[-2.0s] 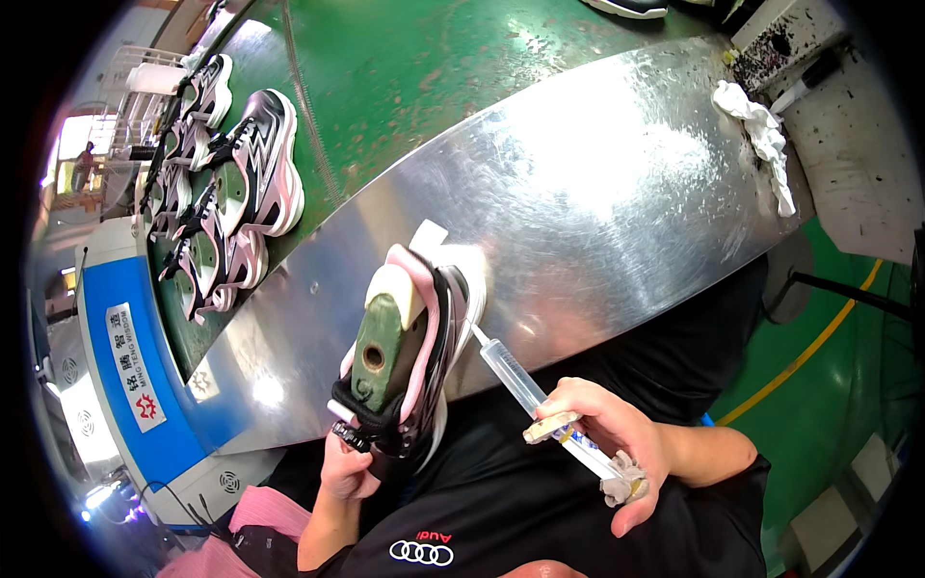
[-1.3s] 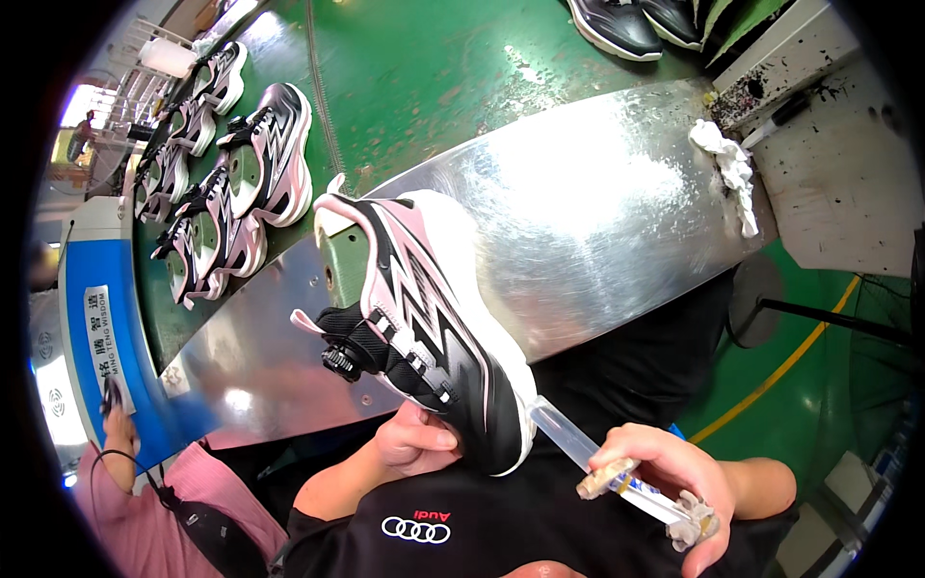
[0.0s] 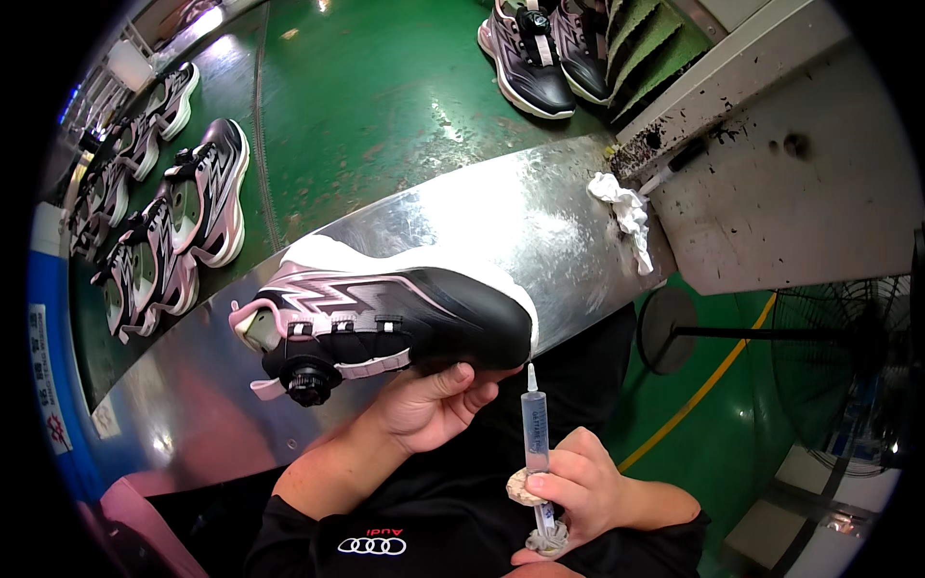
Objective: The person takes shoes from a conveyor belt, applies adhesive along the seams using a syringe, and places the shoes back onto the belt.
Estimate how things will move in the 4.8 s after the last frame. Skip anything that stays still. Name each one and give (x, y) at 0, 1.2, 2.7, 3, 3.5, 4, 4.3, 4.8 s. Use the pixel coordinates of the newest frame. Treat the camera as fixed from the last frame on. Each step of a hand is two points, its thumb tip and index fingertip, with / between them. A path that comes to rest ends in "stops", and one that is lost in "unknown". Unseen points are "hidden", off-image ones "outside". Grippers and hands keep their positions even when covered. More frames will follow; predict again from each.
clear adhesive syringe: (538, 460) (555, 351) (540, 292) (563, 306) (574, 321) (486, 390) (426, 419) (417, 418)
black and pink sneaker: (387, 318) (323, 366) (488, 64) stops
black and pink sneaker: (211, 192) (211, 192) (243, 266) (291, 315) (315, 309) (308, 386) (314, 399) (309, 401)
left hand: (463, 369)/(492, 335) (327, 477)/(350, 413) (233, 353)/(179, 280) (253, 370)/(210, 310) (283, 223)/(270, 201) (300, 383)/(268, 294) (314, 398)/(275, 304) (312, 401)/(271, 306)
right hand: (513, 547)/(528, 479) (506, 412)/(553, 330) (494, 363)/(538, 271) (532, 373)/(566, 274) (592, 414)/(576, 289) (748, 448)/(476, 363) (720, 499)/(416, 389) (712, 503)/(406, 385)

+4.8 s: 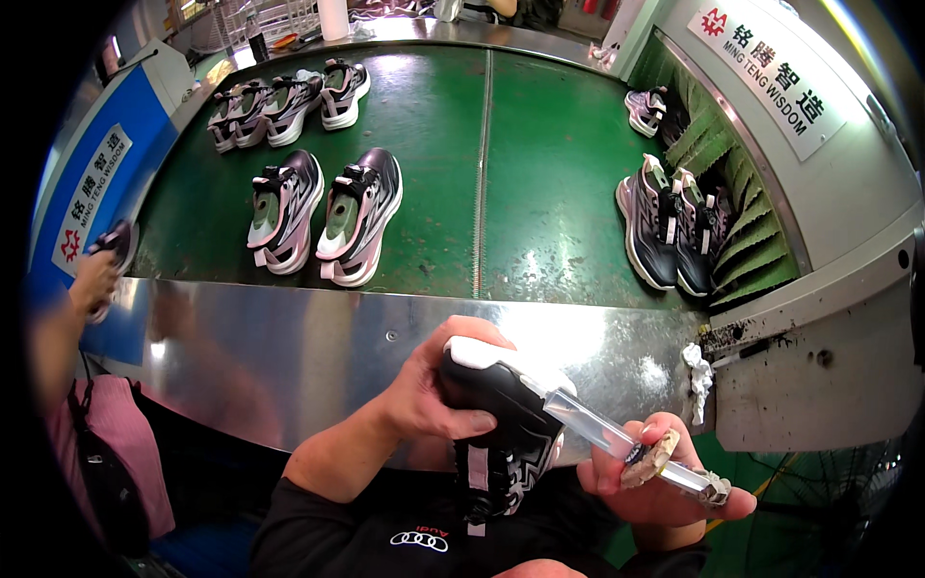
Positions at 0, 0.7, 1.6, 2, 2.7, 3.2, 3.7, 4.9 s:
clear adhesive syringe: (630, 449) (621, 443) (592, 459) (590, 476) (589, 496) (585, 490) (561, 488) (568, 512)
black and pink sneaker: (502, 426) (500, 398) (505, 379) (503, 378) (488, 384) (464, 389) (424, 393) (493, 424)
left hand: (490, 428)/(500, 344) (463, 381)/(469, 303) (439, 312)/(471, 286) (429, 299)/(467, 282) (416, 281)/(445, 271) (380, 289)/(406, 281) (323, 346)/(331, 331) (425, 519)/(444, 467)
right hand: (757, 505)/(651, 425) (723, 508)/(631, 421) (676, 526)/(593, 443) (670, 543)/(594, 465) (659, 556)/(591, 487) (641, 555)/(581, 484) (595, 568)/(557, 478) outside/(560, 501)

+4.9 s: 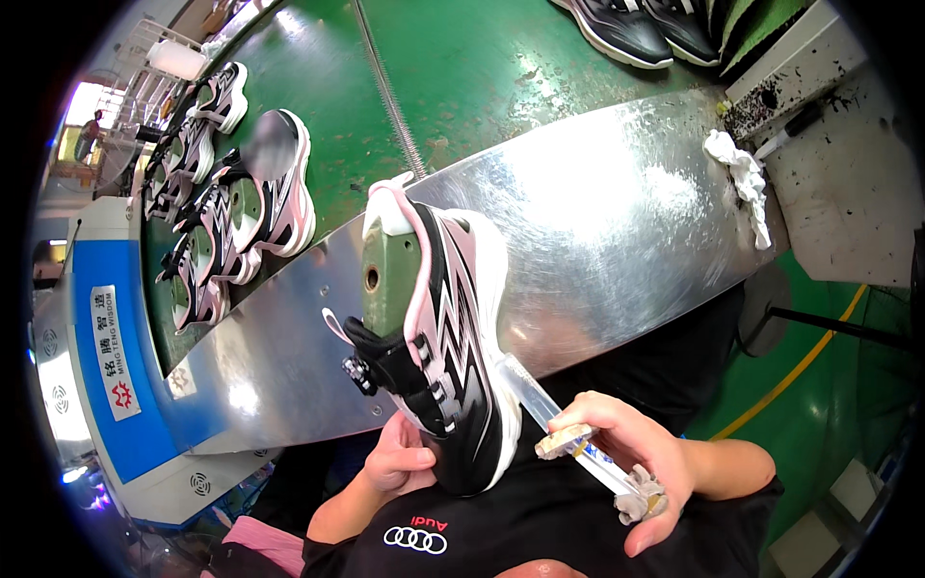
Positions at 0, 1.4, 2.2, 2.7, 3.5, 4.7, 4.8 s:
clear adhesive syringe: (569, 435) (668, 479) (628, 461) (704, 398) (655, 243) (683, 255) (698, 255)
black and pink sneaker: (434, 340) (503, 301) (483, 275) (497, 282) (579, 12) stops
left hand: (430, 460)/(450, 388) (576, 355)/(595, 307) (554, 341)/(596, 301) (553, 362)/(585, 332) (560, 123)/(556, 116) (370, 345)/(323, 278) (315, 260)/(305, 226)
right hand: (618, 559)/(553, 421) outside/(667, 503) (579, 538)/(616, 485) (624, 472)/(702, 413) (602, 308)/(658, 226) (652, 334)/(685, 231) (679, 338)/(701, 227)

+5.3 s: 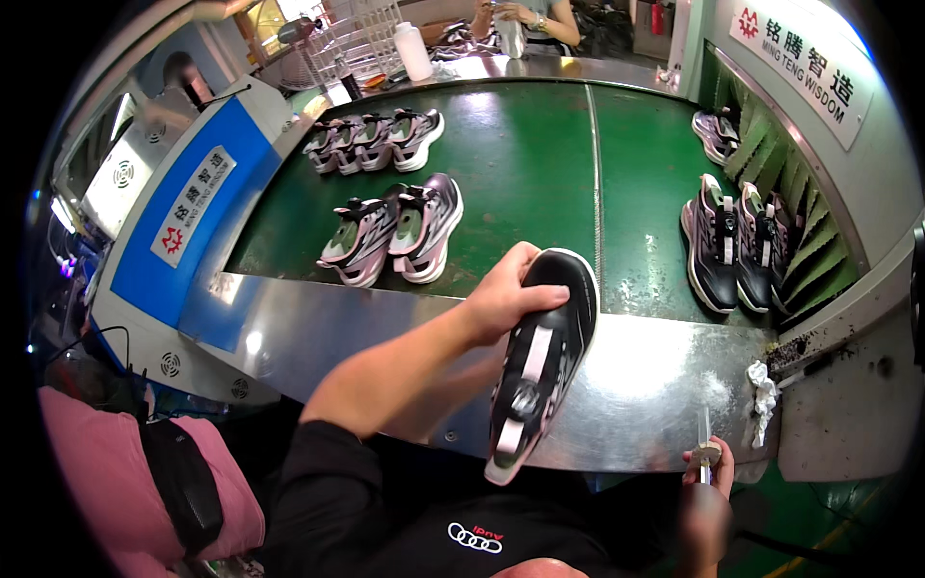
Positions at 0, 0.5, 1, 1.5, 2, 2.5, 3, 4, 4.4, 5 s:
clear adhesive syringe: (705, 451) (671, 443) (637, 430) (642, 430) (629, 443) (613, 466) (607, 497) (597, 498) (582, 489) (571, 494)
black and pink sneaker: (543, 358) (517, 374) (498, 377) (506, 370) (534, 349) (531, 357) (527, 367) (463, 387) (439, 389) (447, 414)
left hand: (561, 292)/(551, 267) (517, 374)/(527, 308) (525, 409)/(537, 335) (516, 384)/(524, 314) (493, 329)/(537, 303) (489, 299)/(524, 279) (481, 283)/(521, 281) (416, 301)/(437, 303) (379, 337)/(394, 330) (376, 425)/(391, 399)
right hand: (688, 510)/(712, 439) (773, 532)/(684, 415) (767, 514)/(649, 408) (749, 518)/(657, 411) (711, 528)/(636, 423) (677, 548)/(612, 449) (666, 576)/(610, 484) outside/(592, 488) (588, 577)/(580, 476) outside/(569, 483)

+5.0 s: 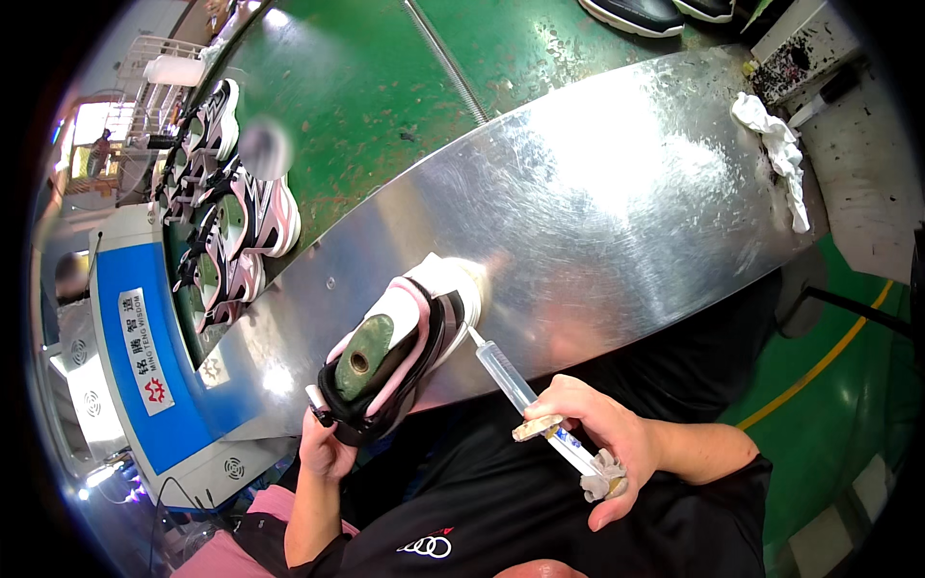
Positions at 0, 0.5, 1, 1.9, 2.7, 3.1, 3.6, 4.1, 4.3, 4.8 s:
clear adhesive syringe: (542, 418) (544, 450) (596, 531) (645, 531) (614, 482) (607, 481) stops
black and pink sneaker: (397, 351) (419, 352) (435, 351) (482, 308) (477, 279) (476, 273) (475, 267) (472, 269) stops
left hand: (331, 420)/(338, 377) (412, 468)/(432, 394) (456, 462)/(496, 394) (556, 392)/(569, 299) (550, 370)/(584, 334) (543, 374)/(579, 332) (533, 363)/(586, 320) stops
right hand: (584, 527)/(528, 409) (586, 564)/(526, 437) outside/(578, 530) outside/(626, 561) (566, 546)/(588, 507) (564, 536)/(581, 505) (559, 536)/(582, 504) (556, 537)/(582, 506) (558, 538)/(584, 507) (561, 537)/(590, 503)

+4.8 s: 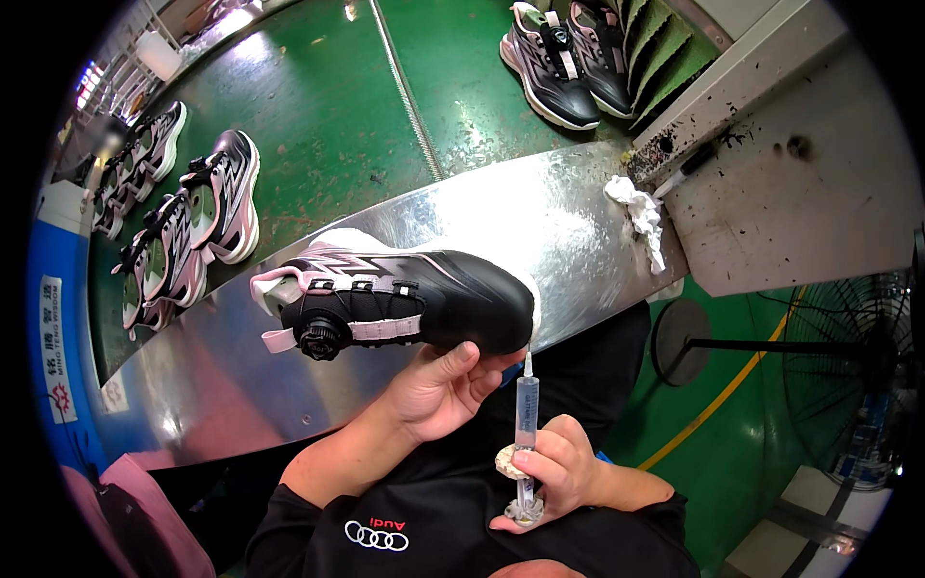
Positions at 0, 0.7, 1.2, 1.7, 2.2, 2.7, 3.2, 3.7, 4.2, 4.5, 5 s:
clear adhesive syringe: (525, 445) (523, 448) (564, 305) (543, 286) (534, 259) (546, 280) (584, 281) (574, 296) (488, 317) (458, 317) (462, 320)
black and pink sneaker: (396, 295) (387, 299) (345, 353) (508, 71) stops
black and pink sneaker: (224, 198) (224, 198) (224, 198) (224, 198) (223, 200) (289, 245) (352, 280) (362, 295) (356, 323) (352, 329) (345, 328)
left hand: (464, 344)/(495, 319) (459, 345)/(486, 316) (348, 465)/(363, 401) (451, 151)/(459, 153) (223, 221)/(199, 204) (258, 310)/(226, 259) (304, 198)/(305, 213) (324, 274)/(313, 200) (349, 325)/(325, 238) (351, 337)/(327, 250) (349, 335)/(323, 246)
right hand: (495, 514)/(518, 454) (498, 521)/(515, 457) (514, 367)/(563, 288) (496, 342)/(545, 263) (489, 324)/(533, 250) (505, 329)/(545, 250) (558, 344)/(593, 257) (654, 407)/(575, 259) (708, 390)/(491, 286) (684, 391)/(459, 289) (669, 393)/(467, 299)

